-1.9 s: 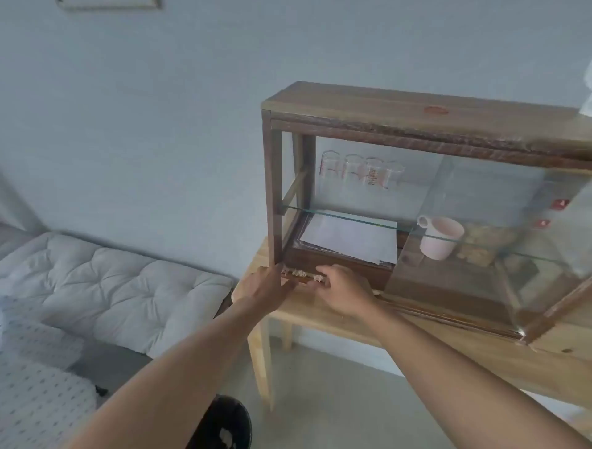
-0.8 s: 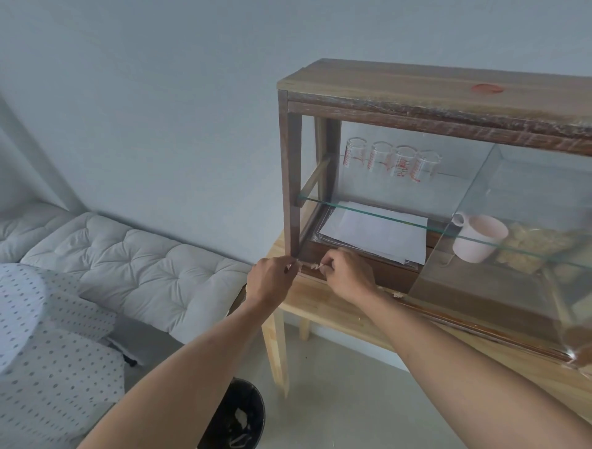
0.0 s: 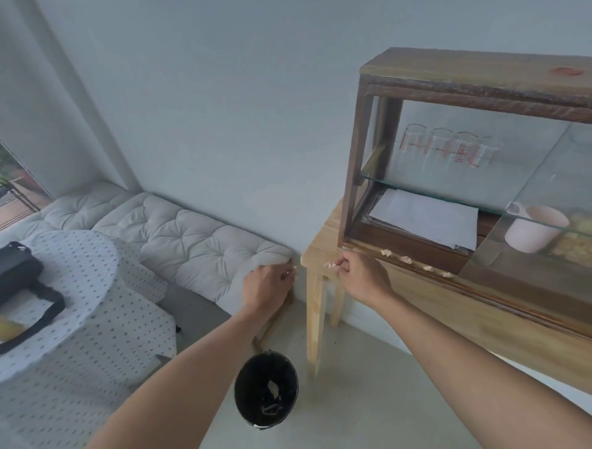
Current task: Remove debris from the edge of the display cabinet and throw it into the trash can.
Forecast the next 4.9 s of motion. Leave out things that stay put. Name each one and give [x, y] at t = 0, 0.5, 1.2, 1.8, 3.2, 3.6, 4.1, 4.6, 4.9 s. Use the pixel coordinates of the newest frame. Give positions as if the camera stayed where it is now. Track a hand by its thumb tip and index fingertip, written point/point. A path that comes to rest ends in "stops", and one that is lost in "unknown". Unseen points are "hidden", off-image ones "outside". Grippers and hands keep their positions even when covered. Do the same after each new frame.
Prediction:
small pale debris scrap: [293, 269] [234, 319] [229, 367] hidden hidden hidden hidden hidden hidden
small pale debris scrap: [329, 265] [262, 313] [259, 360] hidden hidden hidden hidden hidden hidden
small pale debris scrap: [386, 252] [386, 252] hidden hidden hidden [384, 254] [369, 250] [317, 267] [275, 301]
small pale debris scrap: [406, 260] [406, 260] [406, 260] [406, 260] [406, 260] [410, 259] [403, 257] [357, 275] [311, 298]
left hand: [294, 268]/[294, 273] [232, 316]/[234, 317] [227, 369]/[230, 370] [221, 352]/[218, 345] [375, 248]/[374, 236] [388, 253]/[384, 254] [365, 247]/[368, 250] [313, 263]/[317, 267] [268, 292]/[273, 294]
right hand: [336, 266]/[336, 266] [269, 310]/[270, 312] [264, 357]/[265, 356] [261, 340]/[263, 334] [400, 255]/[405, 251] [404, 260]/[405, 256] [399, 259]/[400, 263] [351, 275]/[354, 280] [304, 298]/[307, 302]

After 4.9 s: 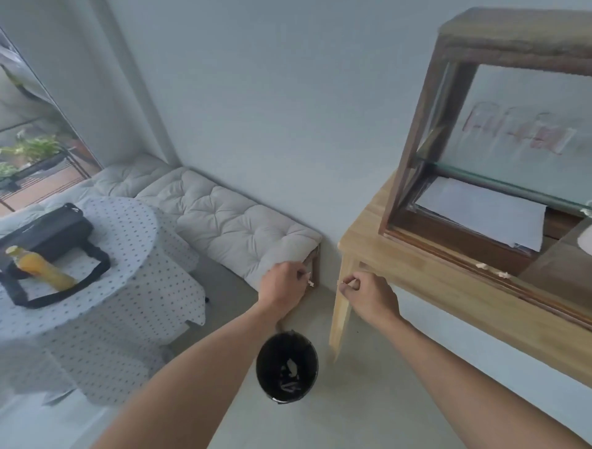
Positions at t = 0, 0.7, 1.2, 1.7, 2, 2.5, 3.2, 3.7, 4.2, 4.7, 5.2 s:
small pale debris scrap: [310, 282] [264, 329] [258, 354] hidden hidden hidden hidden hidden hidden hidden hidden
small pale debris scrap: [351, 283] [284, 325] hidden hidden hidden hidden hidden hidden hidden hidden hidden
small pale debris scrap: [481, 266] [481, 266] [481, 266] [481, 266] [481, 266] [481, 266] [481, 266] [477, 266] [437, 260] [319, 269] [266, 312]
small pale debris scrap: [504, 275] [504, 275] [504, 275] [504, 275] [504, 275] [504, 275] [504, 275] [499, 274] [476, 272] [360, 271] [294, 309]
left hand: [303, 273]/[307, 275] [257, 326]/[261, 326] [259, 325]/[261, 321] [270, 319]/[267, 315] [285, 291]/[282, 282] [358, 251]/[353, 241] [472, 265]/[468, 255] [483, 265]/[481, 262] [440, 261]/[435, 261] [320, 269]/[318, 270] [264, 308]/[264, 309]
right hand: [340, 283]/[343, 287] [284, 324]/[289, 326] [294, 322]/[295, 317] [309, 319]/[312, 314] [325, 294]/[328, 289] [407, 268]/[410, 263] [503, 275]/[506, 263] [503, 275]/[501, 274] [477, 272]/[474, 274] [357, 269]/[360, 272] [293, 307]/[294, 310]

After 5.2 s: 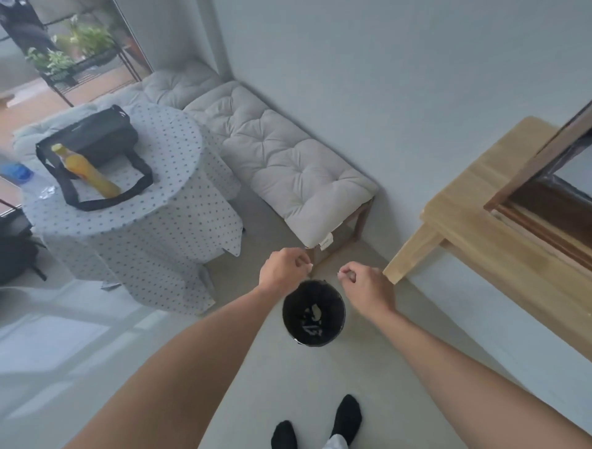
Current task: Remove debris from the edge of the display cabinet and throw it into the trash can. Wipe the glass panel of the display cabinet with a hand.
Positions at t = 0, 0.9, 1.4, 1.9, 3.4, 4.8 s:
left hand: [309, 265]/[309, 266] [307, 264]/[307, 260] [352, 234]/[351, 225] [513, 222]/[507, 206] outside outside
right hand: [343, 272]/[342, 274] [343, 266]/[344, 266] [422, 244]/[422, 243] outside outside outside

